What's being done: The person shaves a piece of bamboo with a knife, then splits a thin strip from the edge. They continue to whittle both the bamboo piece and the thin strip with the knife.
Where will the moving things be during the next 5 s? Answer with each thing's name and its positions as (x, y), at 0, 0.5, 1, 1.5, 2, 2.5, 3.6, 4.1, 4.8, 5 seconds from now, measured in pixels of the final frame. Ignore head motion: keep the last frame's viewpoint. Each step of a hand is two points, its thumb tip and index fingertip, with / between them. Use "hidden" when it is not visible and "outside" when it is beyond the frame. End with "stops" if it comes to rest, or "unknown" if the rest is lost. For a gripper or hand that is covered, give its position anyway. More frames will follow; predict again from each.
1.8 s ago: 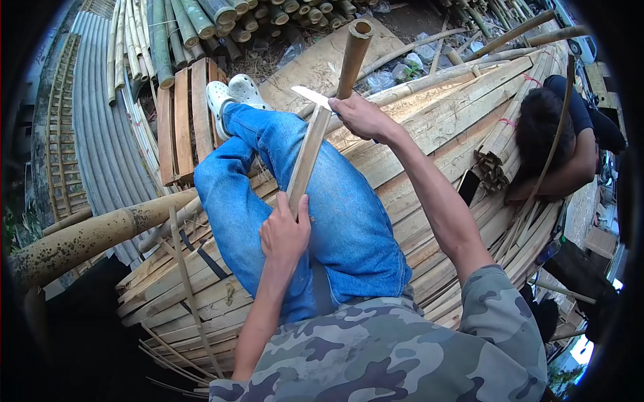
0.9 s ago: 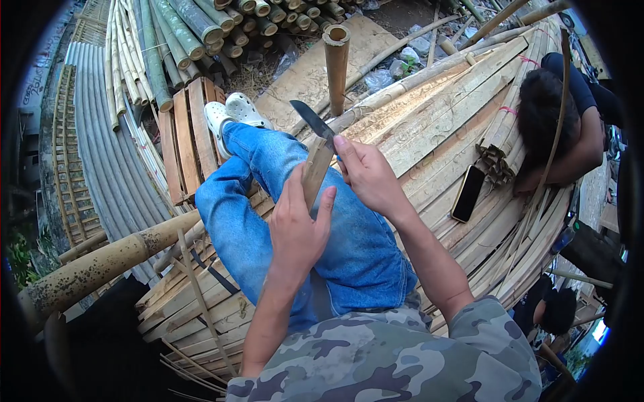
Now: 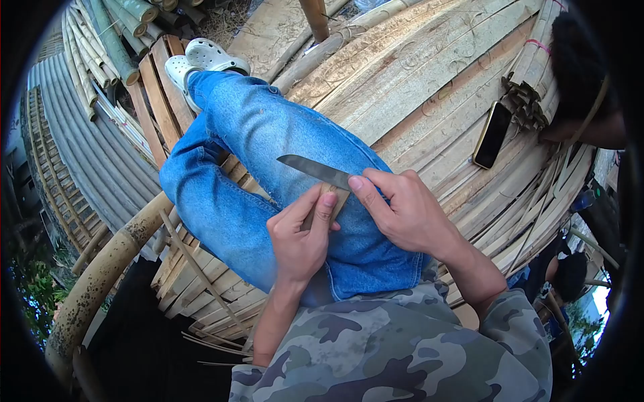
knife with blue handle: (332, 176) (332, 163) (331, 167) (332, 164) (327, 163) (329, 164) (296, 78) (282, 70) (286, 56) (281, 62)
long bamboo slat: (318, 213) (315, 205) (315, 206) (314, 205) (313, 203) (314, 205) (273, 205) (276, 201) (277, 197) (276, 195)
left hand: (331, 194)/(329, 182) (329, 190)/(326, 178) (330, 191)/(327, 177) (330, 189)/(327, 177) (331, 185)/(329, 175) (335, 191)/(328, 174) (282, 243)/(252, 221) (288, 229)/(257, 210) (286, 226)/(259, 207) (285, 225)/(259, 206)
right hand: (353, 181)/(375, 202) (350, 169)/(370, 189) (347, 175)/(366, 198) (349, 173)/(370, 195) (345, 168)/(368, 185) (346, 173)/(366, 194) (312, 83)/(345, 114) (293, 72)/(327, 93) (302, 61)/(336, 90) (291, 63)/(322, 84)

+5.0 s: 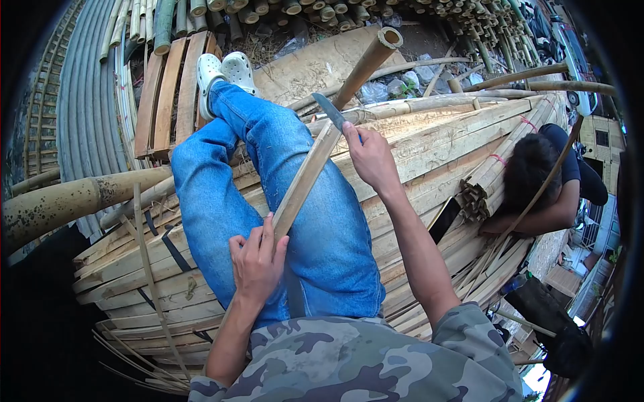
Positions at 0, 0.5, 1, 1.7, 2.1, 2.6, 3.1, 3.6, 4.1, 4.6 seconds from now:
knife with blue handle: (336, 118) (332, 116) (342, 127) (328, 119) (320, 112) (328, 116) (333, 133) (321, 120) (321, 116) (326, 143)
left hand: (283, 239)/(269, 215) (285, 237)/(271, 216) (288, 240)/(274, 218) (291, 228)/(274, 202) stops
right hand: (346, 122)/(351, 145) (341, 122)/(346, 155) (350, 142)/(349, 173) (338, 125)/(347, 155) (332, 117)/(340, 148) (337, 125)/(343, 155) (342, 144)/(345, 175) (333, 124)/(347, 154) (331, 125)/(337, 157) (335, 151)/(340, 180)

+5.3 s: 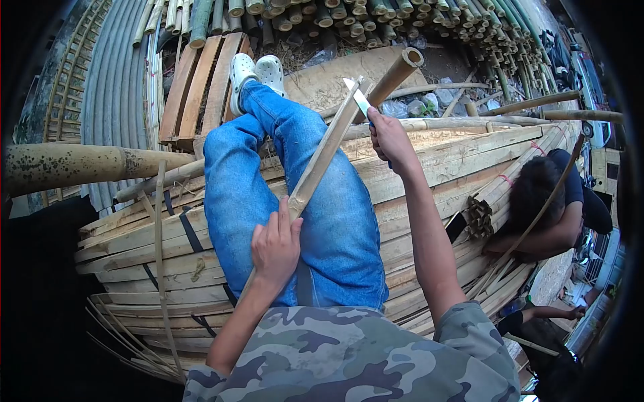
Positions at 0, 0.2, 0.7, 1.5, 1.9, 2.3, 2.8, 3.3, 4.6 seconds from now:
knife with blue handle: (361, 100) (355, 96) (346, 92) (349, 75) (337, 72) (342, 77) (344, 79) (334, 75) (334, 92)
long bamboo slat: (301, 196) (299, 195) (294, 193) (303, 181) (297, 182) (299, 184) (300, 185) (299, 172) (298, 187)
left hand: (299, 221)/(282, 198) (298, 217)/(283, 196) (295, 215)/(280, 193) (303, 205)/(288, 185) (301, 195)/(287, 201) (302, 196)/(290, 202) (302, 198)/(290, 204) (346, 104)/(326, 60) (342, 116)/(327, 83)
right hand: (371, 105)/(375, 129) (365, 101)/(371, 126) (355, 94)/(363, 120) (361, 71)/(371, 86) (350, 71)/(358, 89) (353, 77)/(359, 94) (358, 77)/(361, 95) (347, 71)/(353, 85) (347, 86)/(351, 100)

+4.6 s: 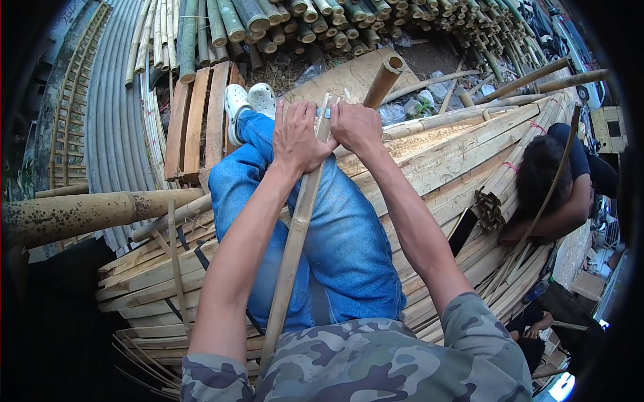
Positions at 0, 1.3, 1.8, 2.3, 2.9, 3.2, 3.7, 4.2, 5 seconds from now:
knife with blue handle: (323, 113) (316, 121) (316, 128) (318, 138) (318, 135) (319, 142) (319, 149) (314, 143) (340, 142)
long bamboo slat: (303, 211) (296, 218) (298, 217) (299, 222) (295, 223) (297, 227) (297, 228) (295, 231) (305, 230)
left hand: (335, 136)/(314, 105) (327, 169)/(294, 120) (328, 153)/(304, 120) (325, 156)/(308, 133) (328, 152)/(306, 127) (326, 156)/(308, 136) (326, 157)/(308, 144) (302, 239)/(264, 211) (300, 247)/(288, 232)
right hand: (334, 105)/(341, 117) (331, 115)/(338, 127) (327, 119)/(337, 131) (330, 131)/(338, 144) (332, 127)/(337, 141) (332, 133)/(337, 144) (331, 141)/(336, 151) (327, 139)/(337, 146) (354, 144)/(357, 154)

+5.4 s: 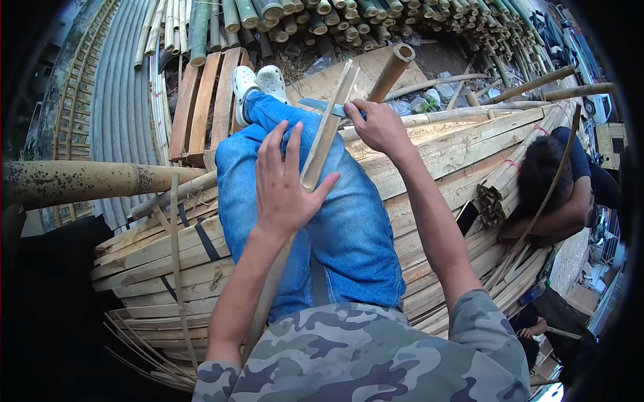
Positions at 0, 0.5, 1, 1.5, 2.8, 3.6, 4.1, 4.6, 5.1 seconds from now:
knife with blue handle: (332, 109) (320, 107) (323, 115) (322, 120) (328, 79) (330, 81) (323, 117) stops
long bamboo slat: (307, 186) (292, 198) (295, 203) (295, 195) (298, 183) (297, 190) (301, 192) (297, 191) (297, 201)
short thin bamboo strip: hidden hidden hidden (322, 90) (204, 162) hidden hidden hidden hidden
left hand: (333, 173)/(295, 121) (329, 131)/(305, 90) (329, 134)/(309, 105) (315, 130)/(302, 115) (304, 190)/(295, 184) (299, 210)/(292, 204) (305, 205)/(297, 204) (305, 208)/(292, 201) (334, 141)/(312, 106)
right hand: (348, 104)/(353, 114) (331, 102)/(337, 114) (334, 111)/(338, 123) (337, 114)/(347, 125) (336, 78)/(352, 95) (339, 81)/(355, 99) (332, 119)/(347, 133) (328, 115)/(342, 130) (329, 119)/(340, 128)

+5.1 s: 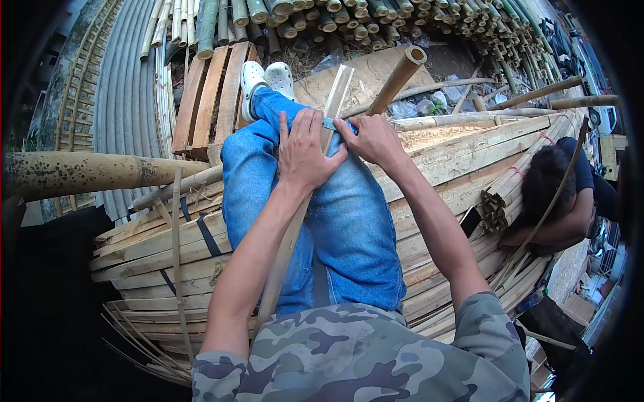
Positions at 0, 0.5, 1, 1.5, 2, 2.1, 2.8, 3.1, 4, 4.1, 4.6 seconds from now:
knife with blue handle: (330, 124) (323, 145) (333, 117) (332, 129) (339, 117) (346, 104) (363, 96) (339, 99) (357, 93) (366, 87) (359, 93)
long bamboo slat: (302, 204) (301, 210) (307, 197) (320, 172) (320, 170) (319, 173) (309, 194) (307, 207) (320, 178) stops
left hand: (342, 146)/(321, 109) (327, 160)/(309, 147) (309, 212)/(298, 200) (325, 176)/(315, 171) (326, 177)/(318, 173) (326, 177)/(317, 173) (309, 212)/(300, 204) (313, 234)/(291, 209) (321, 201)/(309, 179) stops
right hand: (338, 123)/(348, 132) (331, 146)/(346, 155) (340, 114)/(356, 130) (339, 131)/(354, 143) (345, 119)/(361, 135) (349, 113)/(364, 130) (368, 99)/(379, 118) (347, 100)/(359, 116) (368, 95)/(375, 118) (374, 89)/(378, 115) (367, 97)/(373, 115)

